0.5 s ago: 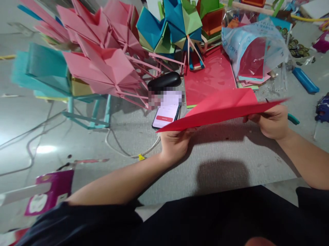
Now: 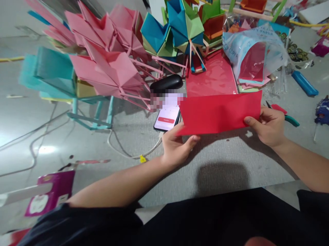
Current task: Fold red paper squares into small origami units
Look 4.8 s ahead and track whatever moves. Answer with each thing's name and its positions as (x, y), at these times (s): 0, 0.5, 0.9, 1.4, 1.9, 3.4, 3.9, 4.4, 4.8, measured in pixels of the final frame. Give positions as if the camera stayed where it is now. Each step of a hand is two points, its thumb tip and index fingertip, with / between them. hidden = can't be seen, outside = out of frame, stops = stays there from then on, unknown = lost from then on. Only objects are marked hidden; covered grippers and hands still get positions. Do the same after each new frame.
red paper square: (220, 113) (218, 119) (218, 130) (218, 166) (224, 163) (219, 158) (222, 146) (221, 142) (220, 138)
left hand: (199, 131)/(197, 134) (196, 129)/(187, 134) (197, 134)/(186, 117) (225, 158)/(225, 145) (232, 128)/(224, 131) (222, 121)/(217, 129) (226, 122)/(221, 127) (225, 122)/(221, 124) (221, 119)/(219, 122)
right hand: (241, 117)/(248, 122) (236, 121)/(250, 110) (234, 119)/(236, 120) (225, 142)/(229, 143) (228, 133)/(232, 134) (229, 122)/(237, 136) (230, 121)/(234, 132) (229, 120)/(234, 132) (229, 121)/(232, 134)

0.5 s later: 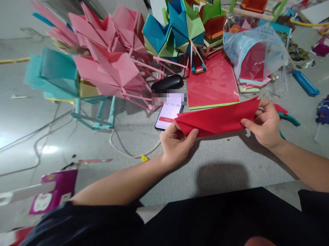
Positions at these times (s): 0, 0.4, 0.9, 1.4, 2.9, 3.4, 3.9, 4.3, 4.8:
red paper square: (218, 119) (219, 130) (218, 165) (224, 162) (219, 157) (222, 146) (221, 141) (220, 138) (219, 134)
left hand: (196, 128)/(187, 134) (198, 134)/(187, 117) (225, 157)/(225, 145) (233, 127)/(224, 131) (222, 121)/(218, 129) (227, 122)/(221, 126) (225, 122)/(222, 124) (222, 119)/(219, 122) (217, 114)/(215, 118)
right hand: (237, 121)/(251, 110) (235, 119)/(236, 120) (226, 141)/(229, 142) (228, 133)/(232, 133) (230, 121)/(238, 136) (230, 120)/(235, 132) (230, 119)/(234, 132) (229, 121)/(233, 134) (227, 125)/(236, 136)

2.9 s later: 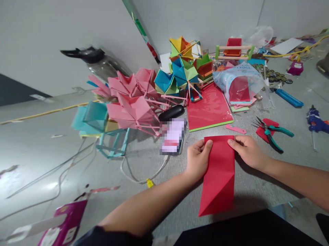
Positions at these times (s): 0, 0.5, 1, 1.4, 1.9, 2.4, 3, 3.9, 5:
red paper square: (218, 174) (220, 162) (219, 158) (218, 154) (217, 151) (215, 147) (214, 139) (209, 136) (223, 160)
left hand: (217, 138)/(216, 146) (220, 139)/(219, 143) (219, 139)/(219, 141) (216, 137)/(216, 140) (212, 133)/(212, 137) (209, 131)/(208, 132) (206, 129)/(206, 131) (202, 128)/(202, 128) (233, 179)/(235, 163)
right hand: (223, 138)/(235, 151) (223, 137)/(231, 147) (223, 136)/(231, 147) (223, 138)/(230, 149) (222, 141)/(233, 151) (223, 143)/(233, 152) (222, 143)/(231, 150) (219, 150)/(234, 160) (230, 145)/(233, 147)

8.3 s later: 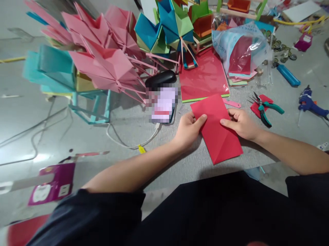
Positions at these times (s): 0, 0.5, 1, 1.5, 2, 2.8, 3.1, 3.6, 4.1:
red paper square: (217, 129) (219, 128) (212, 133) (211, 123) (208, 122) (219, 129) (219, 130) (218, 141) (218, 140)
left hand: (212, 114)/(208, 115) (215, 120)/(215, 118) (205, 113)/(205, 117) (207, 119)/(202, 108) (203, 117)/(191, 106) (220, 141)/(222, 115) (229, 139)/(225, 119) (222, 167)/(224, 129) (228, 163)/(227, 133)
right hand: (214, 124)/(219, 121) (220, 113)/(221, 117) (224, 115)/(219, 120) (218, 117)/(215, 114) (215, 116)/(216, 116) (224, 121)/(218, 122) (228, 132)/(228, 123) (224, 137)/(220, 133) (226, 133)/(228, 135)

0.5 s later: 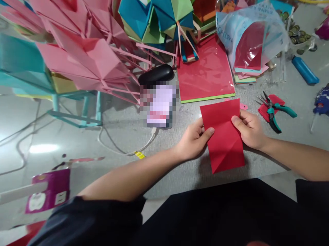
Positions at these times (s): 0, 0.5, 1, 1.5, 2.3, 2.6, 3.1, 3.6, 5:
red paper square: (224, 135) (215, 142) (214, 130) (211, 127) (223, 137) (223, 142) (222, 152) (221, 150) (218, 142)
left hand: (219, 127)/(219, 122) (208, 119)/(208, 123) (210, 125)/(204, 111) (206, 122)/(192, 109) (223, 148)/(227, 120) (234, 152)/(231, 127) (226, 186)/(229, 137) (233, 180)/(232, 140) (218, 136)/(209, 140)
right hand: (225, 119)/(226, 122) (229, 121)/(223, 126) (222, 122)/(218, 119) (219, 122)/(219, 120) (229, 129)/(222, 131) (234, 145)/(235, 138) (229, 148)/(225, 144) (230, 142)/(233, 144) (225, 141)/(223, 135)

